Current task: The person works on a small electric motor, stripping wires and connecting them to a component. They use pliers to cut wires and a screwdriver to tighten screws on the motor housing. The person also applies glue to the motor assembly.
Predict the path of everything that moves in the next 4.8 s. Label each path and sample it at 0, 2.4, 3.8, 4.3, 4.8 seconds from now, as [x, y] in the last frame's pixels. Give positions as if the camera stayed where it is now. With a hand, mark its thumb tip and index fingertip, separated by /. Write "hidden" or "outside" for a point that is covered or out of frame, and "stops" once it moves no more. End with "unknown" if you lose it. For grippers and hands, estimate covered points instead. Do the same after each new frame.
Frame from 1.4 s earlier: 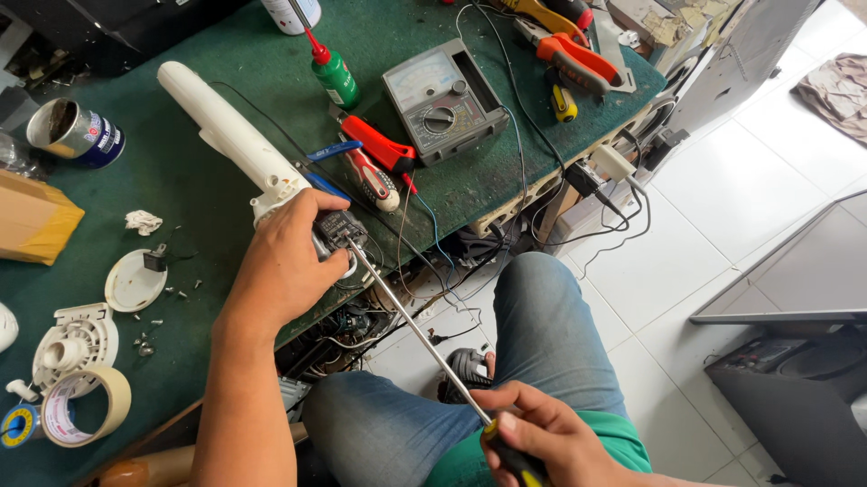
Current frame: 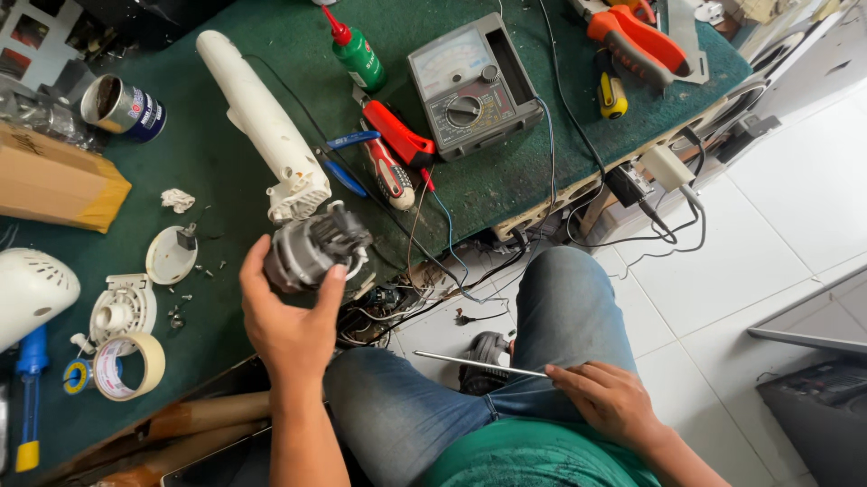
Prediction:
long screwdriver with black and yellow handle: [535, 373] [499, 370] [464, 317] [447, 319] [468, 302]
silver electric fan motor: [303, 257] [216, 297] [239, 292] [249, 287] [250, 286]
black plastic motor gearbox: [340, 235] [250, 295] [278, 287] [289, 281] [292, 278]
left hand: [333, 274]/[263, 243] [137, 349]/[128, 343] [243, 334]/[201, 292] [271, 324]/[203, 295] [273, 320]/[202, 296]
right hand: [564, 385]/[551, 367] [509, 378]/[490, 363] [509, 338]/[484, 323] [485, 337]/[464, 325] [492, 325]/[507, 316]

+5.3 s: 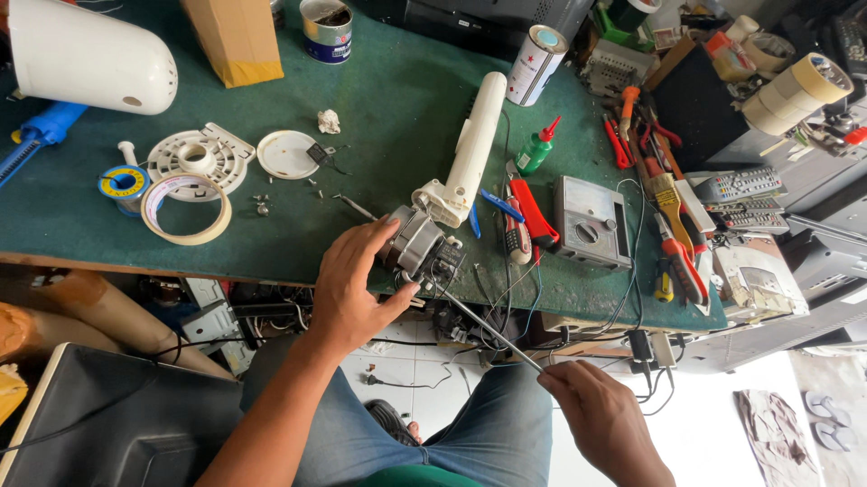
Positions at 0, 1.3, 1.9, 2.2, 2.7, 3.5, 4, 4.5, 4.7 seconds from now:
long screwdriver with black and yellow handle: [526, 358] [541, 356] [644, 204] [629, 235] stops
black plastic motor gearbox: [446, 260] [444, 260] [446, 257] [442, 261] [447, 263] [460, 287] [467, 305] [468, 315] [469, 315]
left hand: [412, 279]/[394, 224] [426, 272]/[433, 280] [412, 269]/[412, 260] [337, 217]/[332, 209] [339, 217]/[340, 211] [339, 219]/[337, 210] [335, 217]/[341, 196] [353, 211]/[349, 205] [352, 193]/[347, 211]
right hand: [544, 383]/[547, 382] [534, 350]/[532, 346] [648, 207]/[640, 209] [519, 262]/[520, 218] [440, 281]/[453, 246] [453, 309]/[474, 279] [460, 334]/[483, 293] [459, 337]/[484, 306] [462, 336]/[486, 305]

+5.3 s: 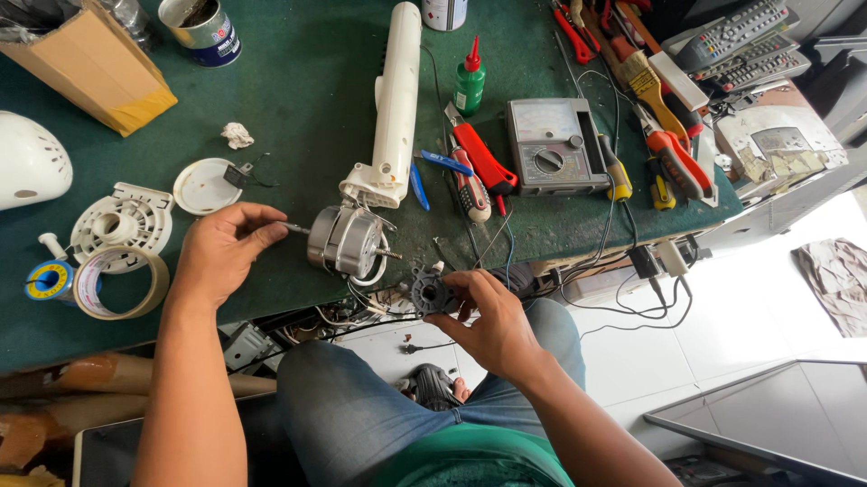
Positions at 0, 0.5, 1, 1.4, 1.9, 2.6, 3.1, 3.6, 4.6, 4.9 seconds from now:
silver electric fan motor: [345, 239] [345, 244] [336, 239] [329, 235] stops
green bottle with red nozzle: [469, 84] [469, 84] [469, 84] [469, 84] [412, 188] [393, 204] stops
right hand: [433, 317]/[447, 281] [433, 331]/[447, 293] [471, 251]/[478, 241] [452, 101]/[481, 71] [420, 210]/[398, 165] [412, 212]/[377, 187] [411, 210]/[376, 187] stops

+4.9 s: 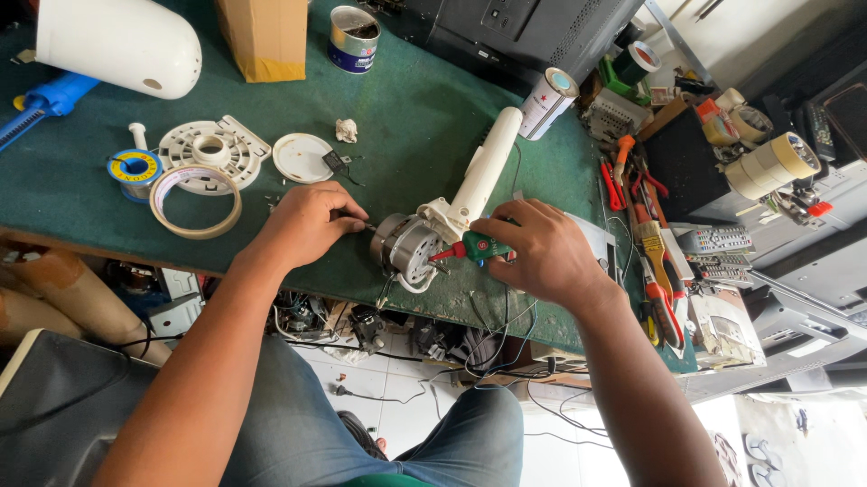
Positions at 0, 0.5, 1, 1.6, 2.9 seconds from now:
green bottle with red nozzle: [482, 246] [501, 238] [578, 175] [579, 187] [579, 187]
left hand: [361, 223]/[365, 216] [362, 223]/[365, 216] [368, 221]/[370, 213] [365, 225]/[367, 218] [373, 236]/[370, 237]
right hand: [495, 257]/[478, 227] [497, 257]/[489, 219] [560, 183]/[585, 164] [576, 196]/[603, 188] [423, 316]/[475, 223]

